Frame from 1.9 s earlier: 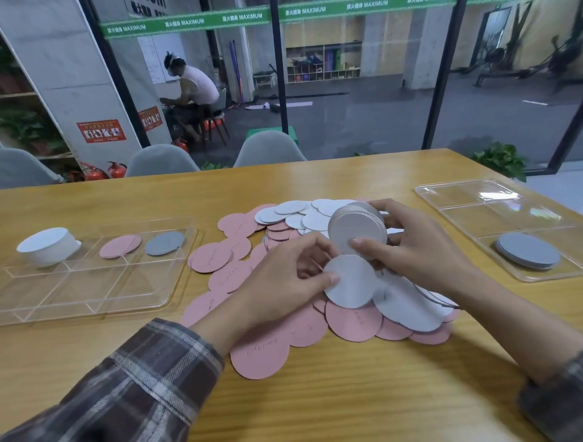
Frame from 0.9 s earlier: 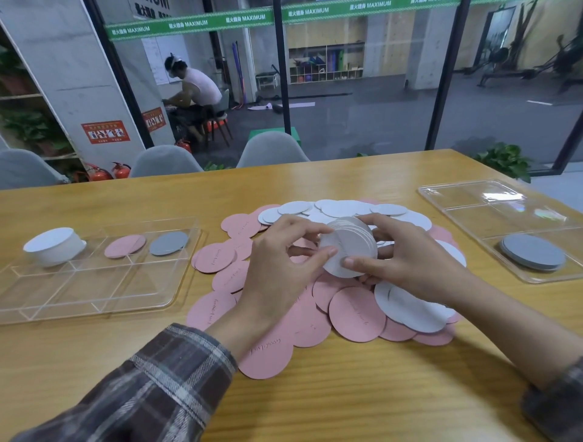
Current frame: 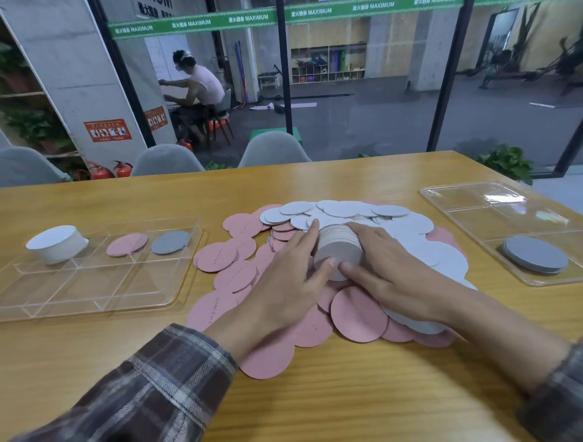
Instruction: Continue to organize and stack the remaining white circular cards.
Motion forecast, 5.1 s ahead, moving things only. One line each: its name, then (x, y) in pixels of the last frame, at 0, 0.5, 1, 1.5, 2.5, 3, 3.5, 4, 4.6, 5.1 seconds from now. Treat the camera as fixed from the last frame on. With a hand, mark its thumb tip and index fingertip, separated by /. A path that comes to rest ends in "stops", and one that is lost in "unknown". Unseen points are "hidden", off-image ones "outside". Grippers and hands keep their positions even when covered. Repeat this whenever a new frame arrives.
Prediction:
thick stack of white circular cards: (338, 252) (357, 232) (379, 227) (385, 229) (361, 244) (371, 233) (369, 236) (364, 242) (356, 249) (380, 227)
white circular card: (420, 321) (420, 321) (431, 307) (393, 280) (352, 251) hidden hidden hidden hidden hidden
white circular card: hidden hidden hidden hidden (346, 289) (347, 288) (336, 276) (340, 256) (348, 257) hidden
left hand: (336, 256)/(316, 216) (343, 251)/(334, 229) (420, 313)/(395, 271) (370, 281)/(370, 260) (336, 245)/(326, 240) (357, 270)/(334, 267) (335, 275)/(337, 251) (333, 252)/(333, 228) (341, 248)/(330, 235) (380, 286)/(372, 259)
right hand: (343, 261)/(339, 225) (361, 242)/(360, 214) (382, 233)/(385, 210) (388, 233)/(390, 212) (363, 257)/(359, 233) (375, 237)/(374, 217) (374, 240)/(368, 219) (364, 251)/(360, 223) (357, 264)/(356, 225) (384, 230)/(387, 211)

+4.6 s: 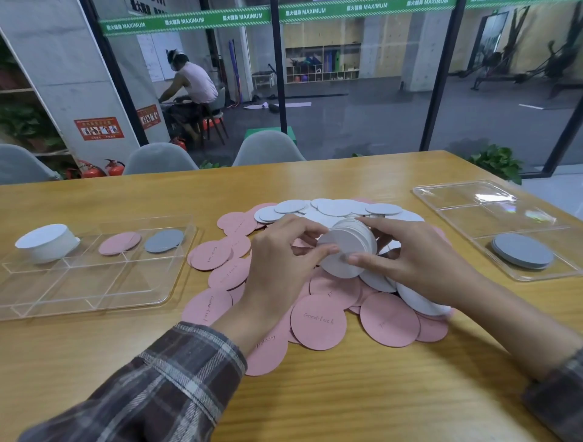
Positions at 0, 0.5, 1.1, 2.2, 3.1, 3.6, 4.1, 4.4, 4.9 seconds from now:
thick stack of white circular cards: (349, 246) (372, 224) (374, 224) (361, 229) (350, 237) (352, 239) (374, 223) (380, 219) (378, 222)
white circular card: (378, 279) (378, 279) (379, 273) (346, 237) hidden hidden hidden hidden hidden
white circular card: hidden hidden hidden hidden hidden hidden (426, 300) (426, 300) (409, 314)
left hand: (334, 245)/(323, 232) (372, 282)/(365, 256) (378, 278)/(366, 258) (333, 237)/(320, 238) (339, 246)/(324, 206) (347, 245)/(334, 219) (375, 264)/(361, 261) (423, 315)/(408, 287) (416, 334)/(379, 314)
right hand: (350, 261)/(349, 223) (377, 227)/(380, 209) (380, 226)/(387, 207) (364, 238)/(367, 213) (358, 247)/(356, 214) (357, 245)/(357, 215) (379, 230)/(383, 205) (382, 221)/(392, 202) (381, 224)/(392, 205)

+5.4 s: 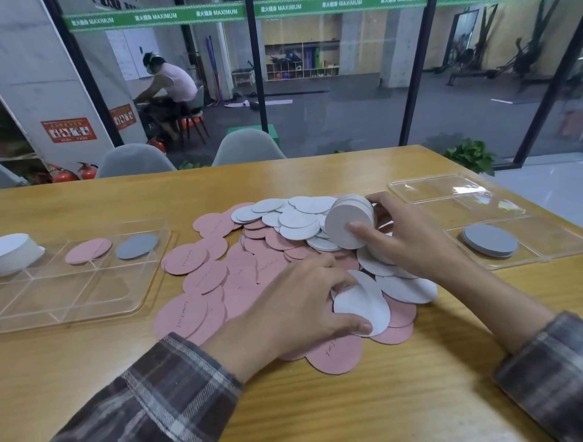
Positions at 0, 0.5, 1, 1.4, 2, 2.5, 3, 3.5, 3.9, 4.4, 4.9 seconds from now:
thick stack of white circular cards: (350, 221) (345, 223) (332, 233) (332, 234) (344, 224) (338, 230) (330, 235) (335, 230) (340, 228) stops
white circular card: (359, 310) (321, 255) (322, 242) (328, 240) hidden hidden hidden hidden hidden hidden hidden
white circular card: hidden (356, 292) (356, 292) (356, 292) (350, 288) (314, 238) (324, 243) hidden hidden hidden hidden
left hand: (373, 325)/(355, 292) (320, 256)/(316, 230) (318, 240)/(308, 221) (317, 232)/(306, 217) (339, 287)/(335, 269) (305, 232)/(296, 219) (313, 231)/(300, 221) (305, 237)/(308, 234) (309, 248)/(297, 218) (299, 248)/(293, 244) (302, 256)/(291, 216)
right hand: (351, 222)/(360, 202) (347, 224)/(352, 207) (336, 243)/(339, 215) (333, 241)/(342, 218) (347, 226)/(357, 208) (335, 238)/(344, 212) (328, 247)/(341, 215) (335, 235)/(344, 205) (342, 229)/(351, 203) stops

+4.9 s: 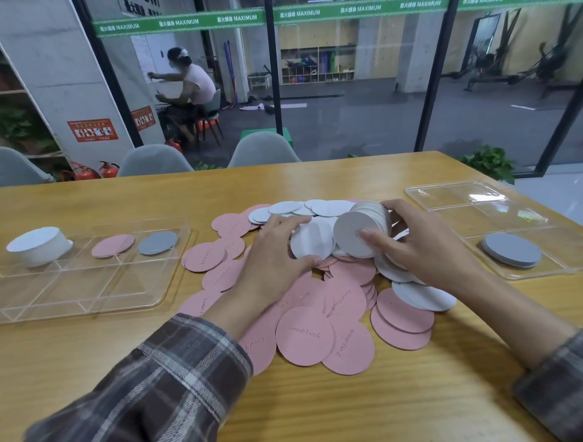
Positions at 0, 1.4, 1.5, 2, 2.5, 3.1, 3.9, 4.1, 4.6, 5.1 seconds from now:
thick stack of white circular cards: (361, 230) (352, 234) (351, 235) (349, 239) (349, 241) (354, 235) (355, 233) (347, 231) (346, 240) (342, 242)
white circular card: (312, 241) (339, 242) (339, 242) hidden hidden hidden hidden hidden hidden hidden
white circular card: hidden hidden hidden hidden hidden (308, 245) (322, 246) (331, 250) (344, 250) hidden
left hand: (319, 258)/(309, 219) (323, 236)/(315, 234) (323, 235)/(317, 227) (330, 237)/(324, 240) (332, 238)/(327, 242) (317, 255)/(300, 227) (316, 240)/(321, 227) (331, 246)/(314, 230) (333, 240)/(323, 235) (339, 254)/(326, 205)
right hand: (364, 230)/(374, 208) (351, 247)/(358, 216) (350, 250)/(357, 216) (354, 239)/(364, 201) (355, 241)/(366, 199) (359, 233)/(368, 196) (355, 237)/(365, 198) (349, 243)/(359, 196) (342, 265)/(351, 202) (340, 262)/(351, 210)

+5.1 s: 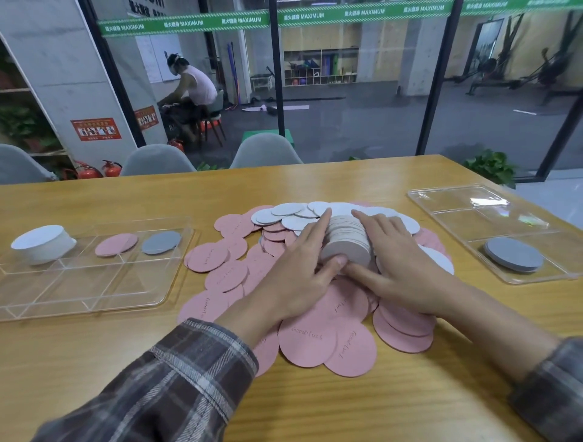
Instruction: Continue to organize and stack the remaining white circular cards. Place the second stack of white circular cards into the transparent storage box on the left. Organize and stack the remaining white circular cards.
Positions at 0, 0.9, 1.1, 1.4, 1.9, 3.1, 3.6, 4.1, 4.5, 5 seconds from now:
thick stack of white circular cards: (345, 244) (345, 250) (341, 247) (301, 243) (177, 238) (59, 275) (26, 276) stops
left hand: (342, 256)/(329, 207) (341, 260)/(338, 232) (338, 260)/(329, 227) (292, 250)/(282, 227) (124, 243)/(124, 228) outside (78, 225)/(81, 222) (299, 225)/(299, 215) (359, 251)/(346, 219) (326, 262)/(321, 238)
right hand: (343, 264)/(354, 213) (357, 266)/(348, 229) (351, 263)/(348, 225) (301, 249)/(302, 223) (140, 239)/(153, 222) (6, 254)/(41, 271) (96, 228)/(107, 222) (339, 227)/(335, 217) (368, 245)/(374, 215) (341, 255)/(338, 230)

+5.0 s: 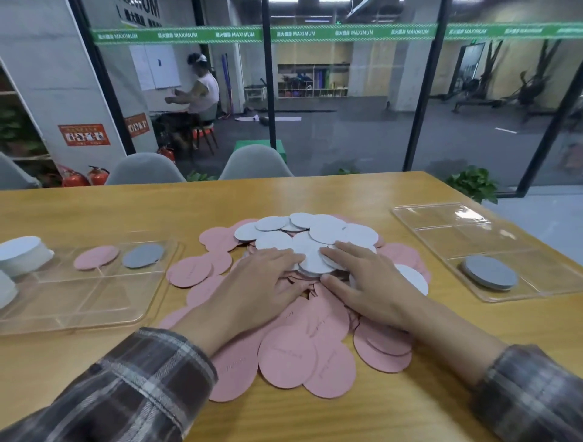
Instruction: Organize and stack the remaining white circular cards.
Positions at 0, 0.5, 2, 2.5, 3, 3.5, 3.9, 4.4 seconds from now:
white circular card: (342, 256) (332, 272) (342, 263) (332, 263) (319, 266) (328, 261) (330, 260) (318, 267)
white circular card: (314, 260) (314, 260) (299, 270) (303, 268) (314, 268) hidden hidden hidden
white circular card: hidden hidden hidden hidden hidden (281, 275) (288, 273) (309, 270)
left hand: (308, 279)/(305, 254) (296, 290)/(290, 257) (288, 278)/(288, 273) (285, 263)/(284, 247) (294, 266)/(290, 253) (281, 273)/(275, 257) (280, 259)/(281, 252) (296, 264)/(284, 259)
right hand: (323, 272)/(321, 247) (311, 294)/(323, 253) (329, 269)/(334, 244) (339, 253)/(331, 261) (323, 263)/(318, 261) (337, 255)/(330, 254) (339, 255)/(330, 251) (315, 266)/(310, 260)

